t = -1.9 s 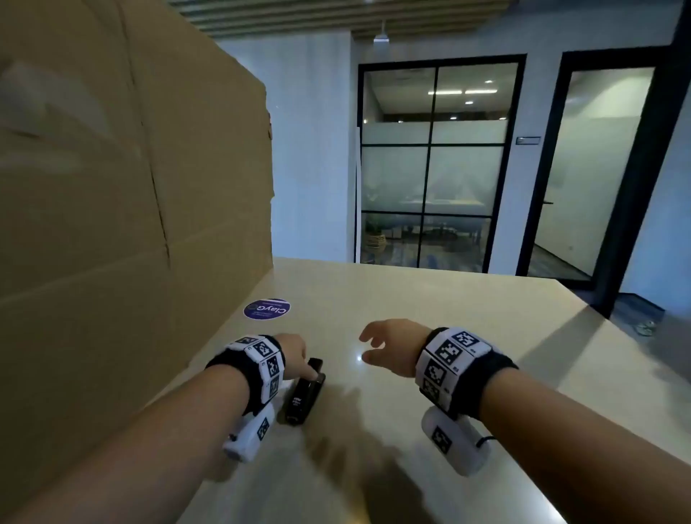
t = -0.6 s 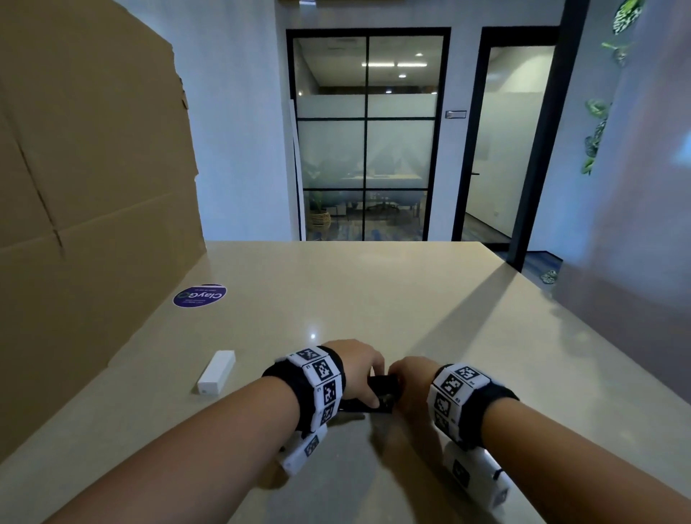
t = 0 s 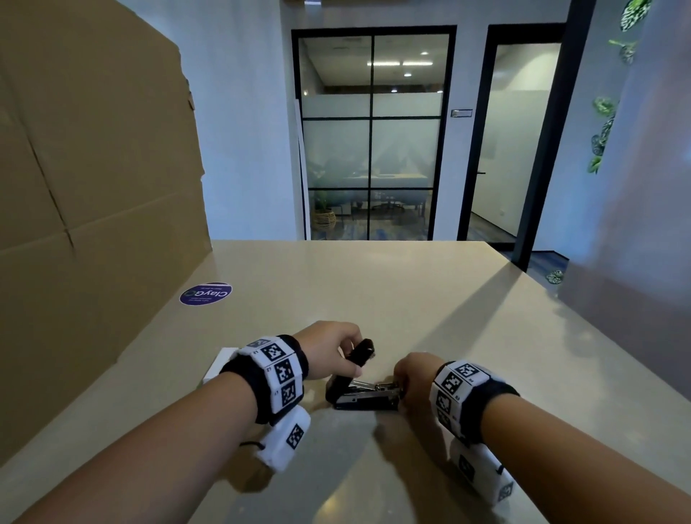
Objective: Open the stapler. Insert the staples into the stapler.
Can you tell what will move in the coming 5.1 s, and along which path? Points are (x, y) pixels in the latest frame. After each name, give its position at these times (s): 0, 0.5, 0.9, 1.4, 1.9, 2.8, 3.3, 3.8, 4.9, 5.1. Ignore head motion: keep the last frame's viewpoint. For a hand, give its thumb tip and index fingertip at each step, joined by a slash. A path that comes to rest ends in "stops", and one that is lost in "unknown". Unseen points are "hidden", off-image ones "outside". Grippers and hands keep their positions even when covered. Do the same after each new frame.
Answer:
black stapler: (358, 393) (343, 397) (337, 398) (332, 399) (339, 397) stops
small white staple box: (219, 364) (219, 364) (219, 364) (223, 367) (276, 358) (353, 351) (349, 355) (346, 347) stops
left hand: (364, 372)/(362, 354) (296, 374)/(295, 361) (283, 409)/(281, 392) (243, 371)/(216, 356) (277, 362)/(266, 358) (356, 368)/(351, 355) (355, 365)/(348, 352) (355, 364)/(352, 342) (363, 362)/(360, 331) (356, 358)/(356, 334)
right hand: (401, 411)/(402, 393) (400, 410)/(400, 392) (400, 409)/(399, 393) (400, 412)/(398, 395) (411, 385)/(395, 378) (354, 361)/(369, 350) (357, 349)/(363, 341) (358, 345)/(358, 330) (353, 336)/(365, 328) (356, 341)/(361, 328)

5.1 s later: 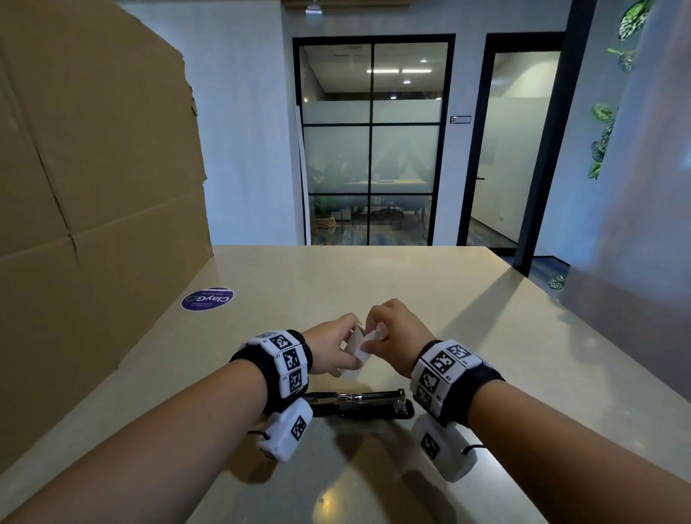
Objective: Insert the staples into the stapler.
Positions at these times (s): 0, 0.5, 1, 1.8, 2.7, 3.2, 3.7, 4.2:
small white staple box: (357, 350) (364, 350) (365, 366) stops
left hand: (361, 365)/(360, 340) (366, 350)/(354, 331) (363, 349)/(370, 340) (357, 351)/(350, 344) (362, 355)/(360, 339) (363, 354)/(360, 335) (359, 352)/(354, 346) (358, 352)/(351, 348)
right hand: (361, 347)/(366, 334) (364, 341)/(370, 334) (365, 353)/(371, 344) (378, 344)/(367, 350) (370, 344)/(361, 342) (371, 348)/(364, 351) (362, 347)/(354, 345) (360, 342)/(356, 352)

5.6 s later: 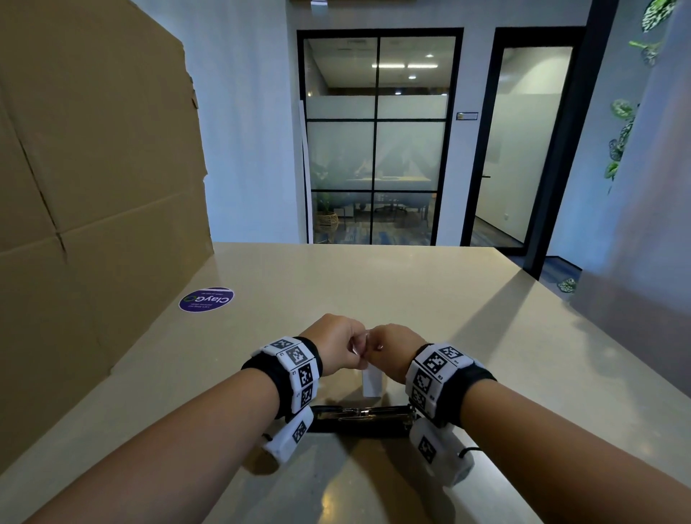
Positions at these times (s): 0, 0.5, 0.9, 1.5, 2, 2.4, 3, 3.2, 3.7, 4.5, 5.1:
strip of metal staples: hidden hidden hidden hidden (374, 336) (399, 330) hidden hidden hidden hidden hidden
right hand: (367, 349)/(367, 361) (372, 349)/(381, 367) (369, 348)/(370, 352) (369, 347)/(375, 349) (375, 336)/(386, 331) (407, 320)/(396, 314) (377, 354)/(379, 351) (370, 362)/(372, 354) (373, 364)/(376, 354) (366, 350)/(370, 352) (369, 352)/(371, 351)

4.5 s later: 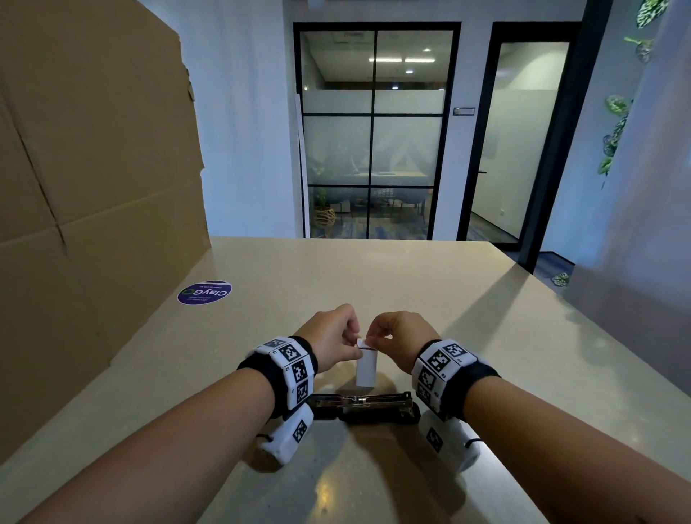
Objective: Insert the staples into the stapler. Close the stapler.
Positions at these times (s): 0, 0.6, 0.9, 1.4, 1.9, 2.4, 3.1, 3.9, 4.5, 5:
small white staple box: (366, 364) (366, 365) (366, 365) (365, 362) (359, 366) (357, 368) (358, 370) (361, 380) stops
strip of metal staples: hidden hidden hidden hidden hidden hidden (384, 357) (381, 391) (366, 396) (368, 397)
left hand: (362, 353)/(356, 333) (360, 354)/(358, 342) (362, 353)/(359, 344) (356, 353)/(354, 344) (342, 367)/(348, 350) (341, 374)/(337, 359) (342, 373)/(335, 349) (288, 420)/(298, 401) stops
right hand: (363, 340)/(368, 342) (367, 342)/(369, 342) (367, 342)/(368, 343) (368, 368)/(375, 343) (367, 371)/(363, 355) (374, 365)/(372, 353) (389, 356)/(379, 351) (384, 393)/(374, 390) stops

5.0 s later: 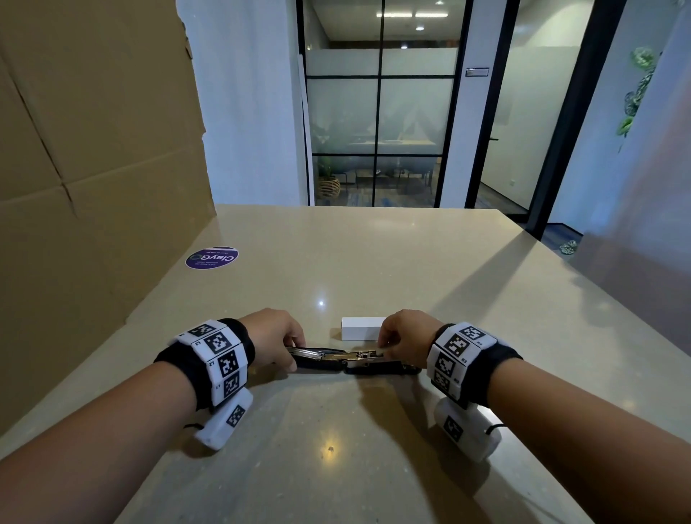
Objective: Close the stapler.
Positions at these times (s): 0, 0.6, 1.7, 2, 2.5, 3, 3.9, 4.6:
black stapler: (345, 360) (346, 360) (348, 359) (357, 356) (381, 360) (384, 361) (330, 355) (254, 349)
small white staple box: (363, 328) (363, 328) (363, 328) (363, 328) hidden hidden (299, 328) (214, 336)
left hand: (294, 367)/(303, 353) (293, 368)/(303, 354) (318, 333)/(327, 300) (367, 341)/(368, 314) (388, 362)/(390, 346) (389, 365)/(391, 348) (288, 320)/(306, 316) (212, 340)/(214, 331)
right hand: (383, 350)/(379, 344) (383, 349)/(377, 341) (393, 366)/(386, 353) (388, 366)/(384, 351) (405, 371)/(407, 358) (402, 373)/(396, 350) (339, 360)/(325, 342) (251, 359)/(244, 343)

